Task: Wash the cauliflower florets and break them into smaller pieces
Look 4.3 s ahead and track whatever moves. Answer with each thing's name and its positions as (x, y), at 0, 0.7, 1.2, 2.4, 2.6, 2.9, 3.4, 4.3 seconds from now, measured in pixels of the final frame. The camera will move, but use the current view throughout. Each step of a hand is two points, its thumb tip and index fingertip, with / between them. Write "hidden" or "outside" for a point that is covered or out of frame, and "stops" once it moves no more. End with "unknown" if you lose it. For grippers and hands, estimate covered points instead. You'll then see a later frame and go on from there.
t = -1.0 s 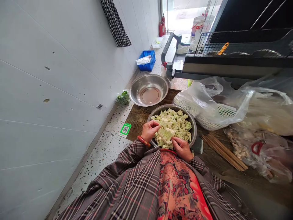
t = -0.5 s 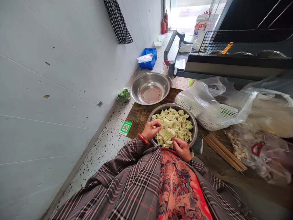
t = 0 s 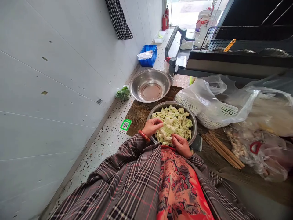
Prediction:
left hand: (164, 124)/(162, 124) (163, 118)/(163, 116) (165, 121)/(164, 119) (171, 123)/(168, 115) (170, 123)/(167, 115) (166, 119)/(163, 116) (168, 120)/(165, 115) (167, 119)/(166, 120)
right hand: (172, 136)/(169, 139) (168, 132)/(165, 131) (169, 132)/(166, 132) (169, 130)/(166, 131) (169, 129)/(166, 131) (168, 131)/(165, 132) (170, 130)/(167, 132) (170, 132)/(167, 136)

